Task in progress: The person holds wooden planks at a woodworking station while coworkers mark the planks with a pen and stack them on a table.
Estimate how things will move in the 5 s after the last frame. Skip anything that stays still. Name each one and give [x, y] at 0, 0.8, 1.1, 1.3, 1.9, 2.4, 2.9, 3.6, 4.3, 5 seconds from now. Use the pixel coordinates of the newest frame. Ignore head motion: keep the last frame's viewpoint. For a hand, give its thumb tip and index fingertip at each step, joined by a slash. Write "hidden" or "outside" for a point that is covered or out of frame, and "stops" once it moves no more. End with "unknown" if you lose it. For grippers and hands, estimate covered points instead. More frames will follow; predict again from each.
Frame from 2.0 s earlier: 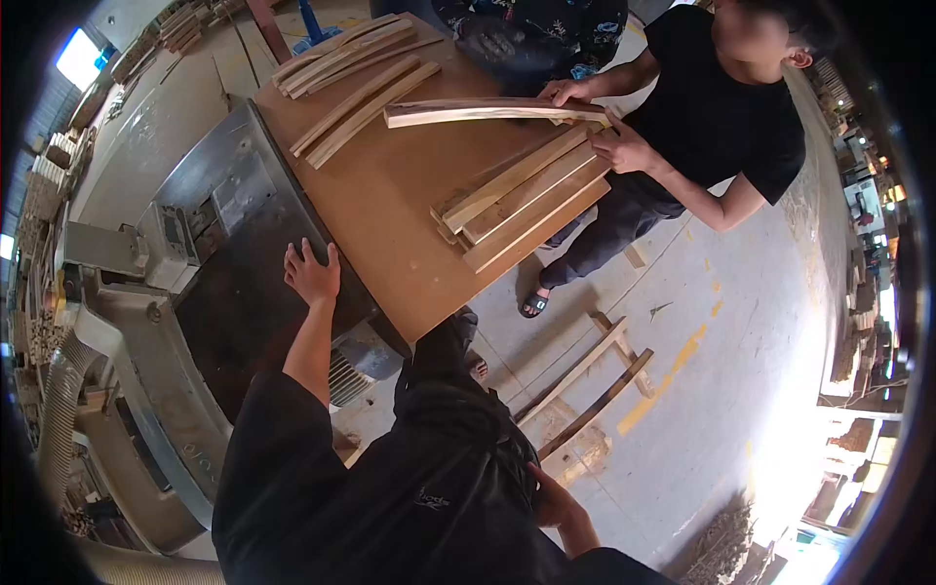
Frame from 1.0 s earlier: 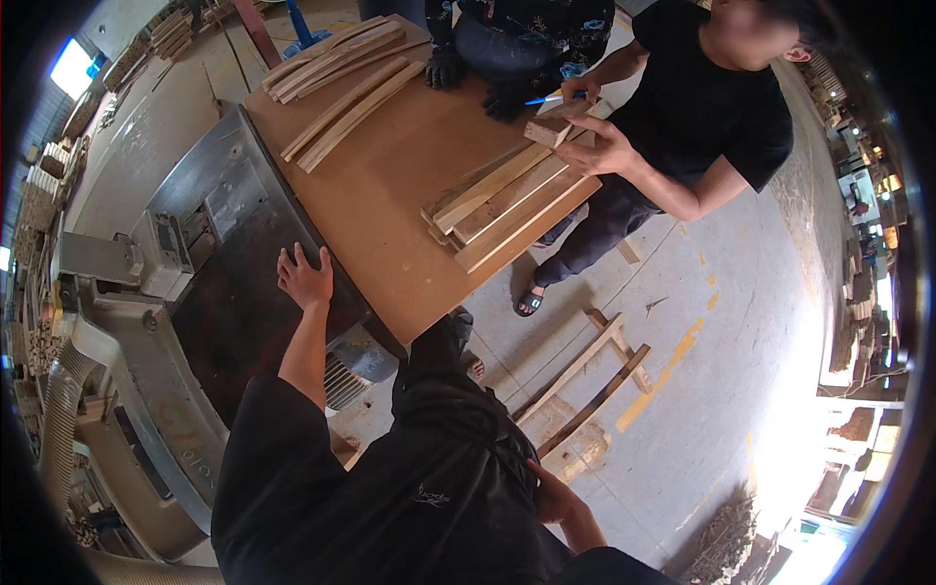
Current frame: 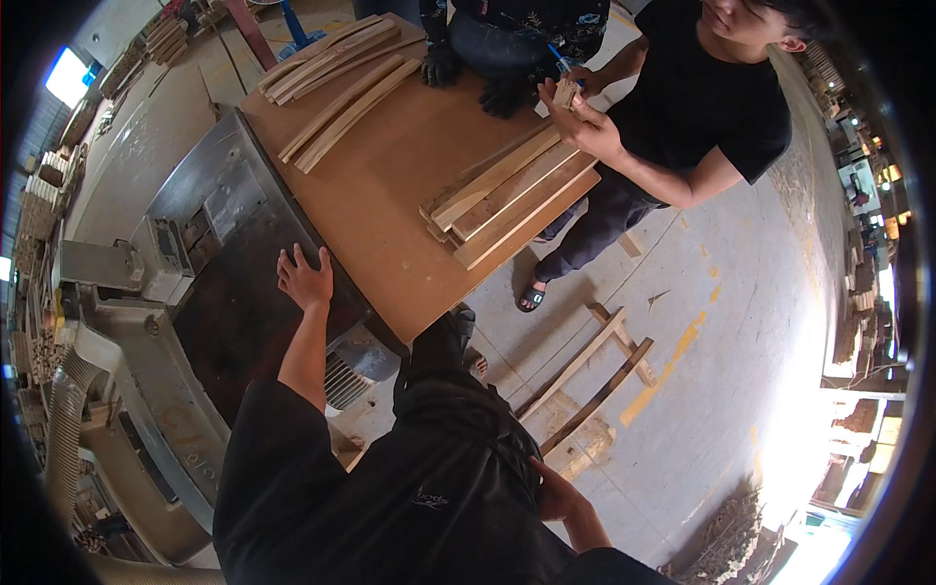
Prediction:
right hand: [532, 458]/[501, 483] [533, 457]/[501, 483] [532, 456]/[500, 483] [532, 457]/[500, 485] [532, 457]/[499, 485] [571, 396]/[568, 393] outside/[585, 498] [495, 577]/[521, 468] [528, 482]/[502, 497] [516, 475]/[495, 488]

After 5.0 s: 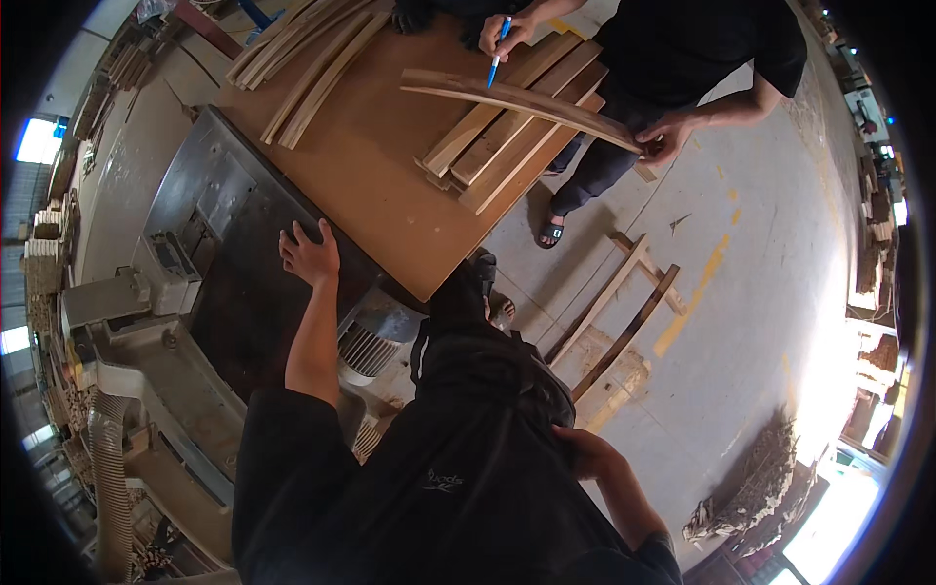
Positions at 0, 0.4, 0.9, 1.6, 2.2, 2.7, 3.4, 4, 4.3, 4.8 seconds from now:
right hand: [553, 426]/[533, 441] [557, 427]/[537, 438] [563, 423]/[543, 435] [562, 421]/[542, 434] [559, 423]/[538, 438] [560, 424]/[539, 436] [564, 422]/[543, 435] [566, 421]/[545, 433] stops

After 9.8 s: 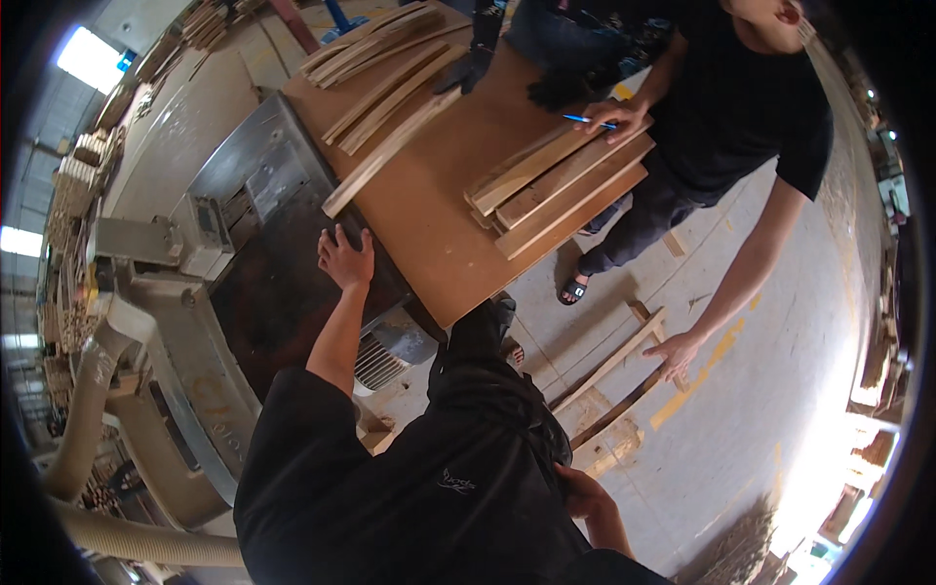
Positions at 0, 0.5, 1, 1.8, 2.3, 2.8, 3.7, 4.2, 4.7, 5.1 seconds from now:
curved wooden plank: [389, 146] [389, 146] [389, 146] [224, 351] [234, 321] [259, 259] [277, 235] [285, 221] stops
left hand: [364, 232]/[337, 227] [366, 235]/[358, 236] [324, 257]/[324, 239] [347, 263]/[323, 254] [272, 281]/[231, 296] [356, 225]/[321, 213] [327, 219]/[309, 210] stops
right hand: [556, 466]/[531, 475] [562, 463]/[538, 471] [573, 473]/[553, 484] [571, 475]/[558, 490] [585, 464]/[572, 472] unknown

